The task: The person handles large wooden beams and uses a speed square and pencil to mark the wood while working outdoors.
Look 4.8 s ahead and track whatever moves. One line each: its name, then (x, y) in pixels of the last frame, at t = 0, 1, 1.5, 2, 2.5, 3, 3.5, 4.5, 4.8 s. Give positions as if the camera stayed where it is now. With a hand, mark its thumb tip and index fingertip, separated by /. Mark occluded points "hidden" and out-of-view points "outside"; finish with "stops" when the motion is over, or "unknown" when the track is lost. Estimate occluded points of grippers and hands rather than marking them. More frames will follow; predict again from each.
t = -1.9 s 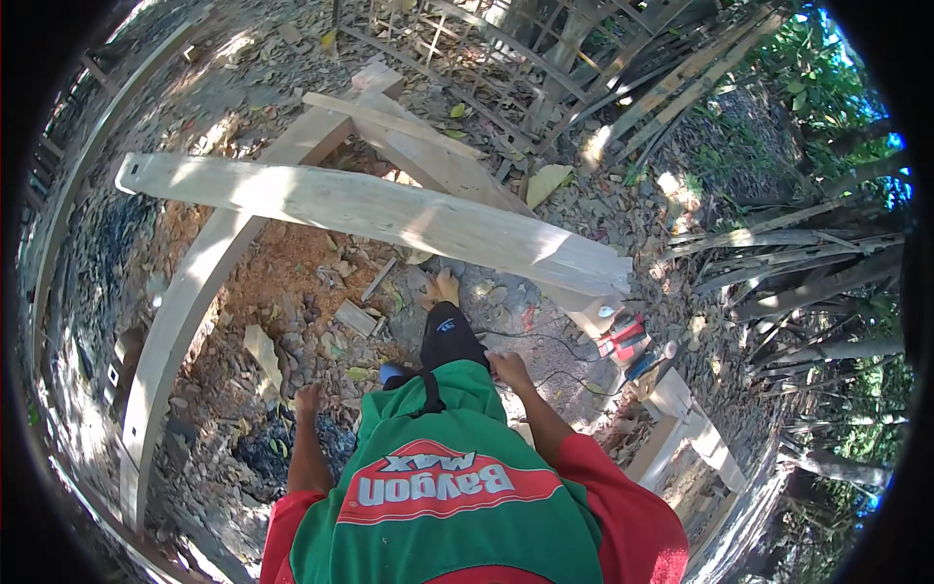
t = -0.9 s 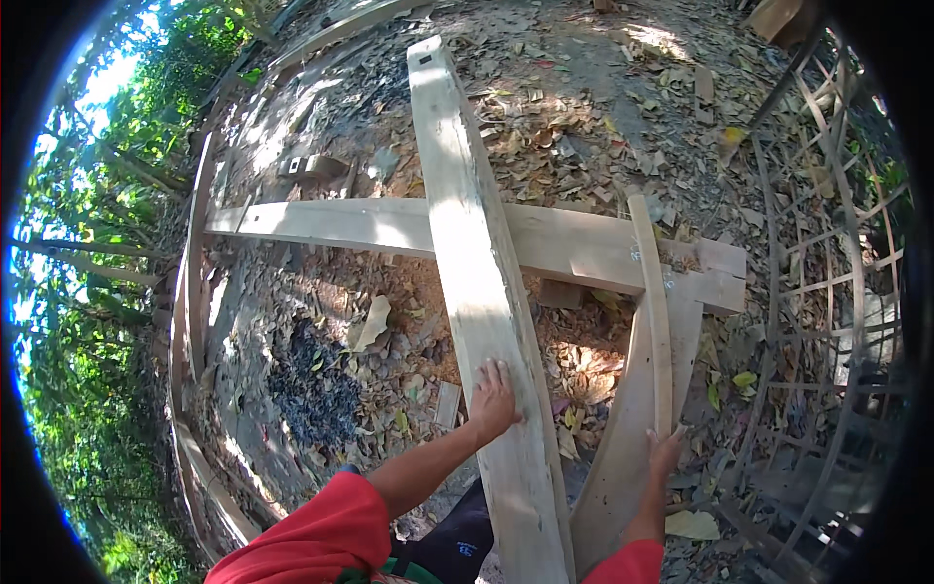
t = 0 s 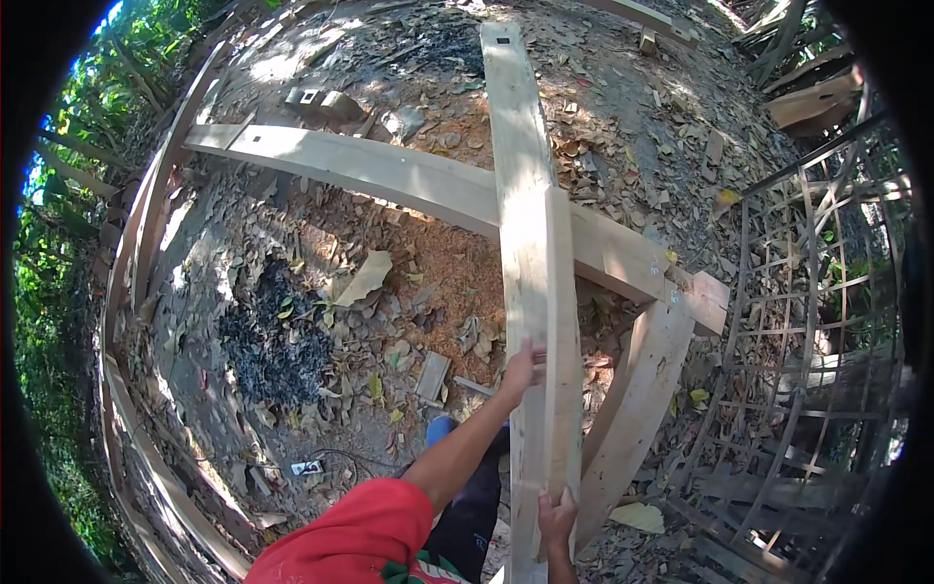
thin wooden stick: (560, 358) (430, 420) (447, 424) (462, 431) (467, 426) (489, 398) (506, 401) (506, 419) (507, 422)
wide pale wooden beam with square hole: (528, 255) (548, 298) (545, 314) (540, 314) (537, 335) (538, 338) (541, 297) (537, 370) (535, 347)
left hand: (529, 337)/(544, 350) (445, 391)/(444, 397) (458, 394)/(455, 400) (472, 398)/(468, 404) (470, 385)/(467, 389) (500, 376)/(493, 375) (522, 386)/(510, 380) (521, 391)/(507, 379) (516, 414)/(501, 408)
right hand: (539, 495)/(554, 486) (576, 471)/(605, 469) (563, 459)/(588, 462) (560, 459)/(586, 460) (558, 456)/(584, 457) (557, 457)/(583, 457) (557, 464)/(583, 460) (557, 459)/(581, 460) (556, 456)/(581, 455)

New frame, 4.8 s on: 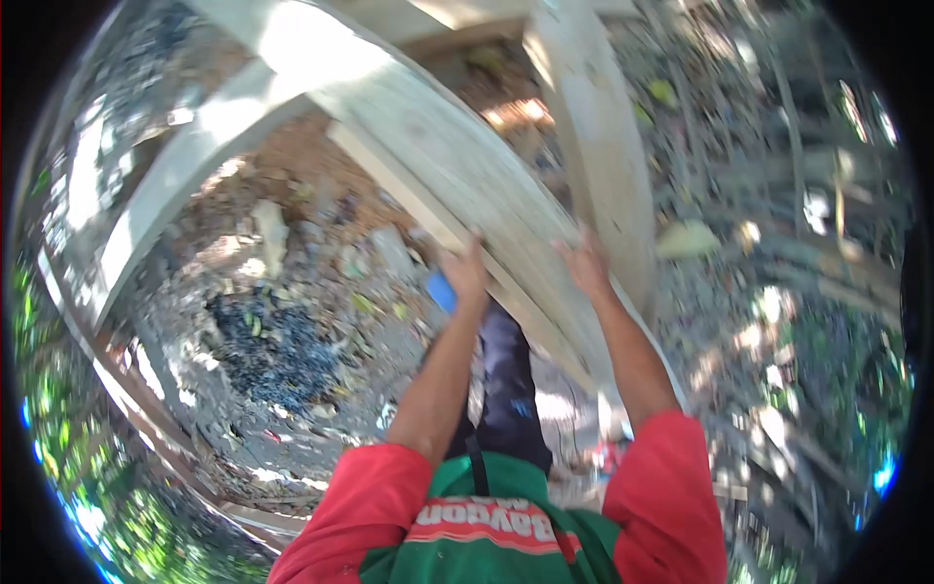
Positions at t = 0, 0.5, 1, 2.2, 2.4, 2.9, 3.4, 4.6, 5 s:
thin wooden stick: (467, 251) (479, 255) (476, 256) (566, 410) (557, 422) (501, 399) (416, 393) (308, 251) (253, 255)
wide pale wooden beam with square hole: (445, 153) (433, 114) (440, 100) (479, 61) stops
left hand: (476, 233)/(460, 237) (486, 233)/(468, 233) (483, 235)/(472, 235) outside outside unknown
right hand: (554, 243)/(581, 223) (565, 247)/(588, 228) (567, 241)/(591, 221) (569, 432)/(590, 420) (563, 443)/(586, 432) (511, 419)/(522, 419) (430, 420)/(446, 418) (300, 273)/(322, 283) (249, 274)/(259, 284)

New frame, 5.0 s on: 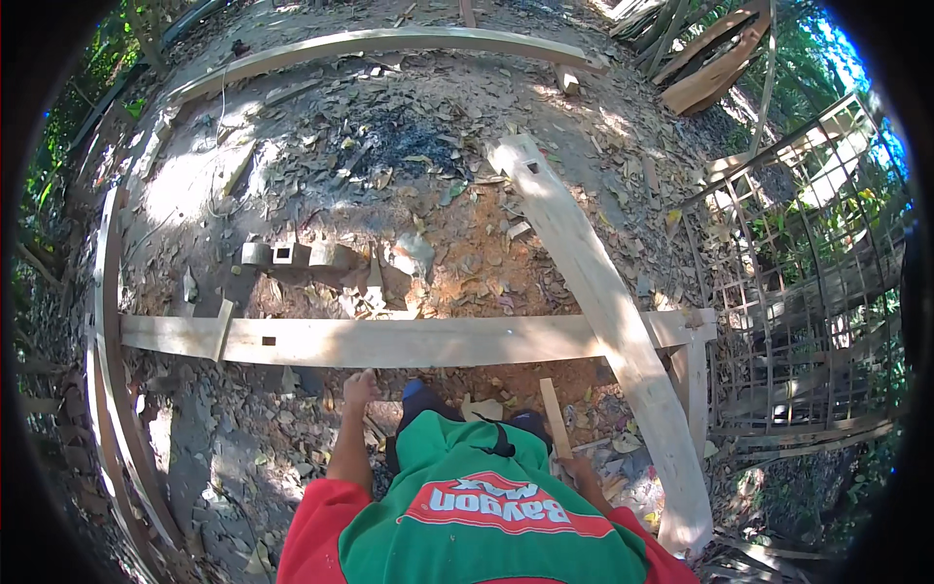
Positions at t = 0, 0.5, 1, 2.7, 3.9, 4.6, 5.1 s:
thin wooden stick: (563, 450) (553, 476) (550, 383) (563, 225) (563, 226) (570, 245) (579, 235)
left hand: (371, 373)/(372, 379) (354, 352)/(354, 363) (347, 349)/(347, 358) (463, 160)/(457, 172) (446, 188)/(441, 197) (450, 201)/(443, 214) (443, 234)/(437, 243)
right hand: (558, 460)/(562, 468) (536, 494)/(537, 499) (540, 405)/(552, 408) (552, 230)/(555, 244) (557, 228)/(556, 248) (561, 255)/(563, 274) (573, 246)/(574, 269)

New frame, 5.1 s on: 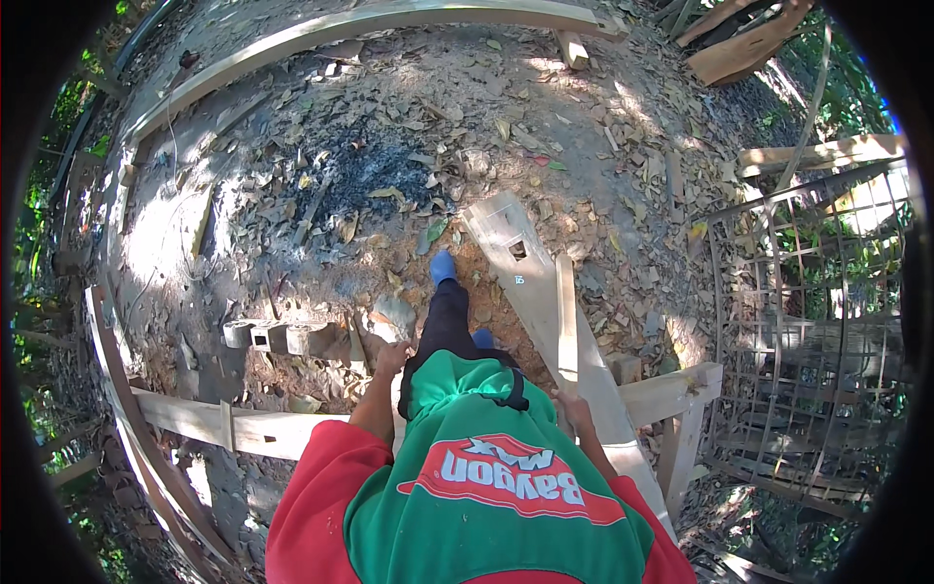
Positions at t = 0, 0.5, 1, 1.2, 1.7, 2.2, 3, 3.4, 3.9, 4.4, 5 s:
thin wooden stick: (568, 365) (559, 368) (554, 368) (551, 368) (567, 360) (556, 370) (561, 368) (556, 367) (558, 366) (555, 368) (549, 368)
left hand: (412, 345)/(409, 348) (410, 312)/(408, 324) (410, 317)/(405, 326) (411, 311)/(405, 318) (410, 308)/(403, 314) (417, 316)/(410, 321) (429, 321)/(420, 329) (427, 319)/(420, 326) (427, 321)/(418, 325) (423, 317)/(418, 327) (419, 313)/(411, 322)
right hand: (556, 391)/(556, 405) (544, 390)/(547, 402) (539, 390)/(545, 397) (533, 393)/(537, 401) (560, 395)/(572, 393) (540, 395)/(540, 402) (548, 394)/(548, 406) (545, 392)/(545, 403) (544, 392)/(546, 402) (540, 392)/(545, 400) (535, 398)/(536, 407)

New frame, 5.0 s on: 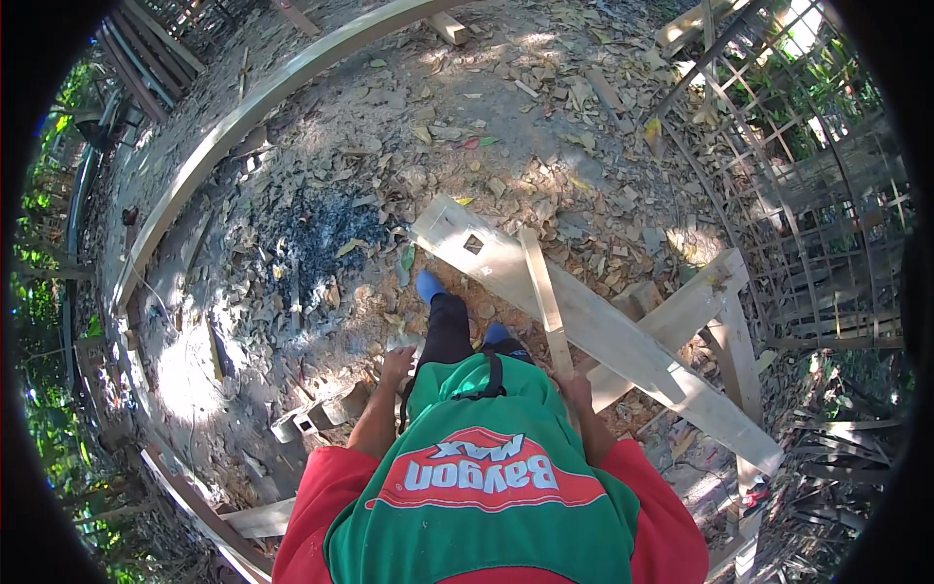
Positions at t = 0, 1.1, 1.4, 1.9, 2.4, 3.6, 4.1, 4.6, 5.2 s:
thin wooden stick: (556, 339) (563, 317) (565, 310) (566, 309) (542, 298) (520, 314) (495, 334) (486, 338) (504, 336)
left hand: (414, 345)/(413, 354) (433, 339)/(434, 351) (430, 339)/(433, 348) (426, 329)/(428, 341) (398, 286)/(402, 299) (384, 267)/(385, 278) (371, 279)/(368, 289) (389, 264)/(385, 275) (388, 270)/(383, 283)
right hand: (554, 373)/(561, 380) (566, 351)/(575, 358) (569, 349)/(579, 351) (569, 350)/(581, 351) (537, 332)/(553, 347) (503, 349)/(520, 363) (466, 374)/(484, 386) (453, 375)/(472, 388) (481, 381)/(496, 388)

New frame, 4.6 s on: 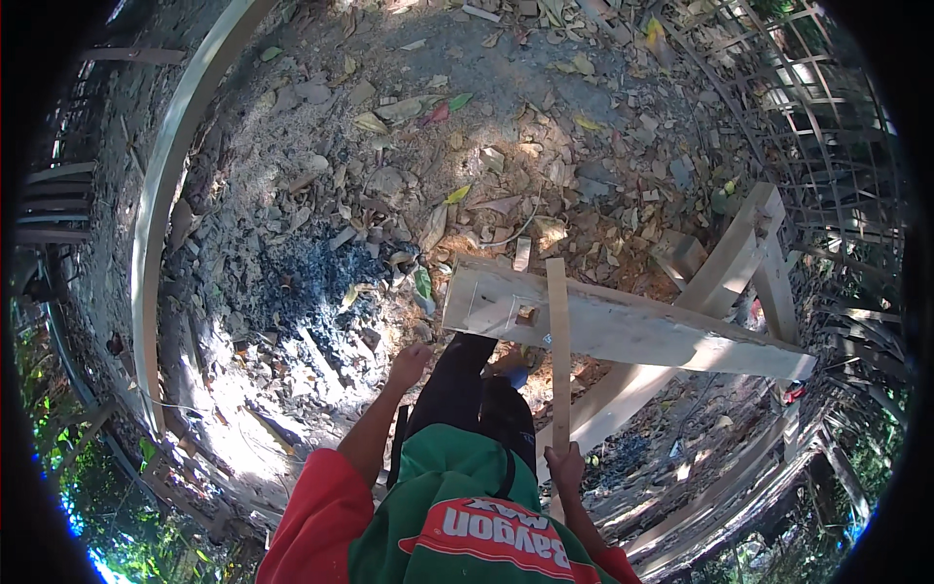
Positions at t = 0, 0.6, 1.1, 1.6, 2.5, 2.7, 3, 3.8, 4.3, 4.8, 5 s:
thin wooden stick: (562, 394) (577, 383) (601, 393) (616, 404) (601, 454) (592, 450) (589, 446) (599, 440) (593, 442) (589, 416) (584, 412)
left hand: (428, 349)/(427, 355) (432, 359)/(430, 367) (452, 395)/(447, 393) (453, 409)/(455, 406) (449, 408)/(445, 401) (467, 408)/(458, 405) (484, 418)/(471, 414) (484, 418)/(471, 412) (476, 418)/(471, 413) (521, 448)/(505, 438) (527, 456)/(511, 445)
right hand: (547, 450)/(564, 449) (570, 437)/(582, 435) (594, 435)/(606, 430) (597, 438)/(608, 432) (584, 464)/(592, 459) (575, 461)/(579, 457) (571, 457)/(574, 454) (587, 449)/(587, 448) (582, 445)/(583, 443) (566, 432)/(570, 434) (564, 425)/(570, 429)

